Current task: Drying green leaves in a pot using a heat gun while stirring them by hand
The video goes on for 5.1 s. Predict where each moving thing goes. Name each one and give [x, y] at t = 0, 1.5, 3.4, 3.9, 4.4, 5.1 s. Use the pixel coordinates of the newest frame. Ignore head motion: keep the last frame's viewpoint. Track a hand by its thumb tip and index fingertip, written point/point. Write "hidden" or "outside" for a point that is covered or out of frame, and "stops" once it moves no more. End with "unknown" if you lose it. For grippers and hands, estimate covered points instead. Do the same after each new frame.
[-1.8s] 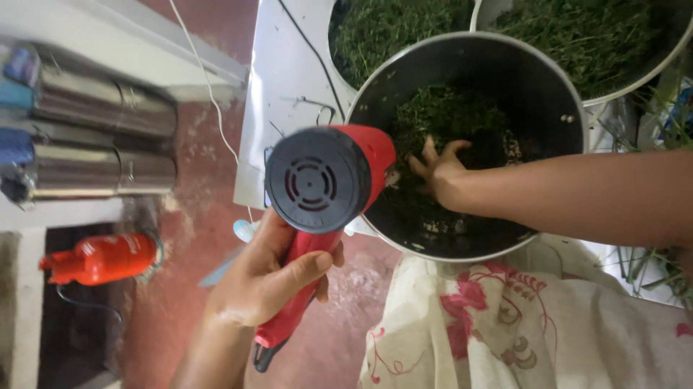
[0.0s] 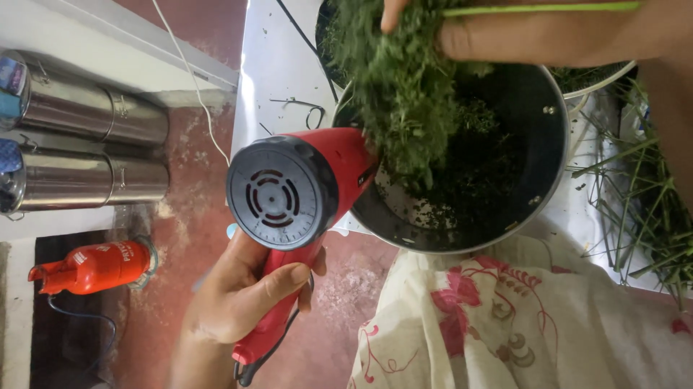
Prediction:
red heat gun: [301, 200] [294, 216] [305, 242] [379, 216] [407, 209] [307, 231]
bunch of green leaves: [406, 97] [434, 121] [440, 145] [440, 145] [440, 145] [420, 146]
left hand: [304, 269]/[309, 237] [299, 290]/[305, 273] [297, 322]/[300, 335] [368, 282]/[373, 254] [396, 271]/[394, 212] [308, 304]/[316, 315]
right hand: [431, 61]/[405, 54] [440, 109]/[428, 71] unknown

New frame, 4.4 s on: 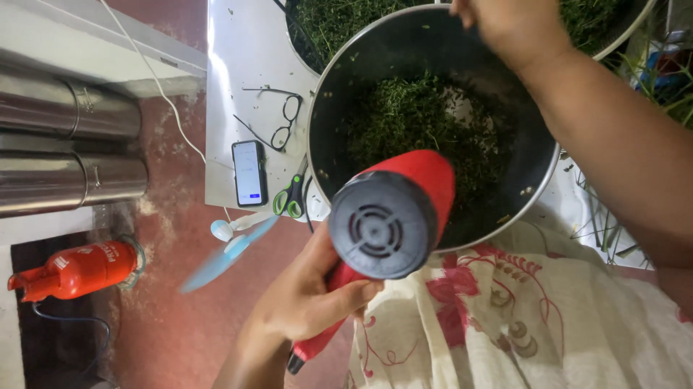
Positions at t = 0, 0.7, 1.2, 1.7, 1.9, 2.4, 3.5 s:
red heat gun: [388, 221] [284, 247] [269, 252] [253, 256] [253, 252] [262, 246] [277, 243]
bunch of green leaves: [424, 132] [401, 140] [417, 110] [394, 120] [409, 149] [426, 178] [415, 156]
left hand: [378, 291]/[374, 224] [289, 325]/[298, 336] [274, 338]/[284, 341] [265, 342]/[277, 344] [268, 338]/[276, 334] [271, 328]/[277, 338] [282, 335]/[274, 305]
right hand: outside/[459, 15] [370, 165]/[386, 123] [433, 95]/[414, 44] [414, 123]/[406, 78] [430, 106]/[426, 90] [421, 182]/[397, 153] [382, 148]/[365, 112]

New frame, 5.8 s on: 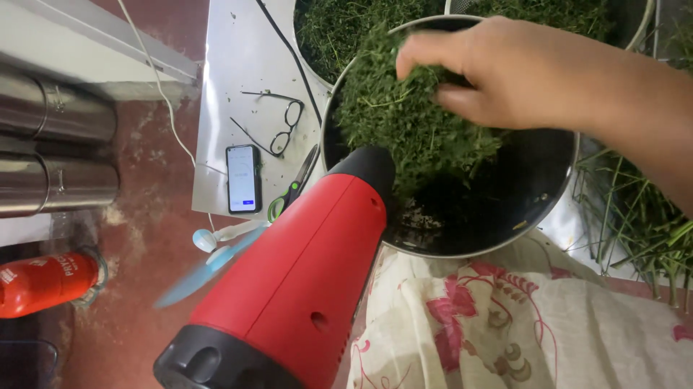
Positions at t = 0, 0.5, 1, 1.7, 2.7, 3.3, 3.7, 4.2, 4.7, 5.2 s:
red heat gun: hidden [357, 269] [396, 218] outside outside outside outside outside outside outside
large black pot: [449, 136] [450, 139] [457, 143] [459, 152] stops
bunch of green leaves: [417, 113] [458, 163] stops
bunch of green leaves: [552, 16] [552, 16] [552, 16] [552, 16] [566, 15] [569, 15] [552, 23] [575, 18] [547, 24] [569, 13]
right hand: [445, 96]/[406, 77] [514, 42]/[503, 40] [607, 9]/[576, 27] [635, 56]/[604, 89] [527, 71]/[571, 2] outside [580, 24]/[594, 4] [599, 47]/[602, 34] [530, 38]/[548, 6] outside

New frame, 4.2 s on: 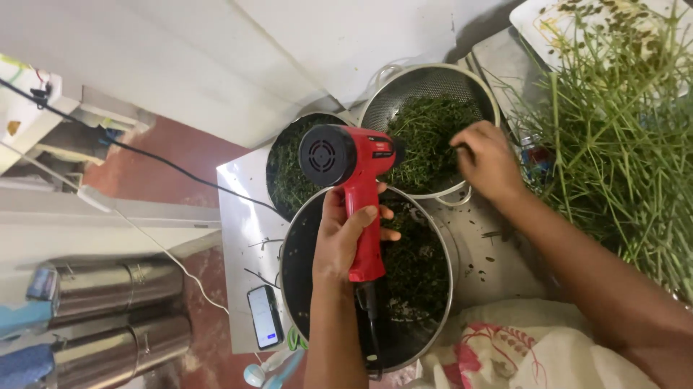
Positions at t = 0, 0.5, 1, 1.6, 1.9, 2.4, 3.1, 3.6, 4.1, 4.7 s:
red heat gun: [357, 178] [343, 180] [344, 179] [338, 181] [344, 180] [360, 179] [365, 180] [382, 177] [380, 173] [390, 176]
bunch of green leaves: [431, 140] [424, 141] [423, 140] [411, 151] [431, 138] stops
left hand: [375, 211]/[361, 187] [367, 211]/[349, 184] [365, 212]/[347, 179] [358, 215]/[341, 177] [364, 216]/[350, 175] [377, 216]/[362, 176] [388, 216]/[367, 177] [405, 216]/[382, 182] [402, 216]/[377, 174] [412, 210]/[392, 170]
right hand: [461, 150]/[454, 145] [421, 150]/[424, 126] [451, 118]/[445, 104] [420, 144]/[411, 121] [459, 118]/[446, 106] [491, 112]/[474, 103] [479, 103]/[471, 103] [438, 312]/[423, 294] [389, 276]/[394, 285] [391, 266]/[395, 279]

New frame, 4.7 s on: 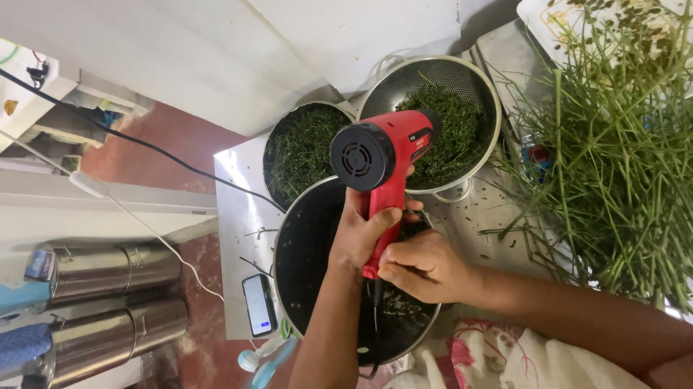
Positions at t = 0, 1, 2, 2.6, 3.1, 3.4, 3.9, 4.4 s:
red heat gun: [384, 173] [344, 170] [307, 170] [237, 187] [232, 191] [231, 190] [267, 178] [305, 169]
bunch of green leaves: [446, 135] [446, 135] [446, 135] [402, 144] [407, 134] [392, 119] [412, 141] [418, 142]
left hand: [406, 209]/[387, 167] [363, 205]/[347, 173] [324, 203]/[314, 176] [263, 197]/[246, 192] [258, 202]/[243, 201] [256, 203]/[242, 200] [282, 207]/[279, 183] [322, 203]/[318, 180]
right hand: [382, 265]/[386, 279] [368, 263]/[386, 277] [368, 259]/[382, 276] [389, 136]/[390, 121] [410, 116]/[401, 86] [400, 97]/[389, 72] [425, 146]/[430, 108] [442, 121]/[427, 95]

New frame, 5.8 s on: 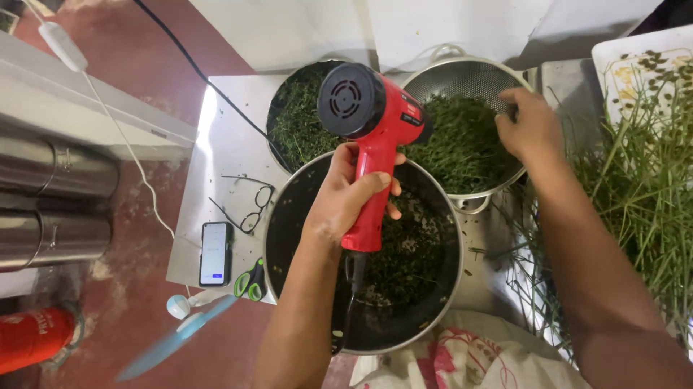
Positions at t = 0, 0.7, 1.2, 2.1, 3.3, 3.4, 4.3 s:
bunch of green leaves: [460, 143] [444, 141] [468, 126] [453, 139] [462, 126] [467, 119] [463, 116]
right hand: [496, 117]/[498, 99] [465, 121]/[458, 98] [491, 92]/[488, 72] [470, 158]/[465, 129] [486, 102]/[492, 84] [486, 84]/[504, 66] [480, 94]/[494, 56]

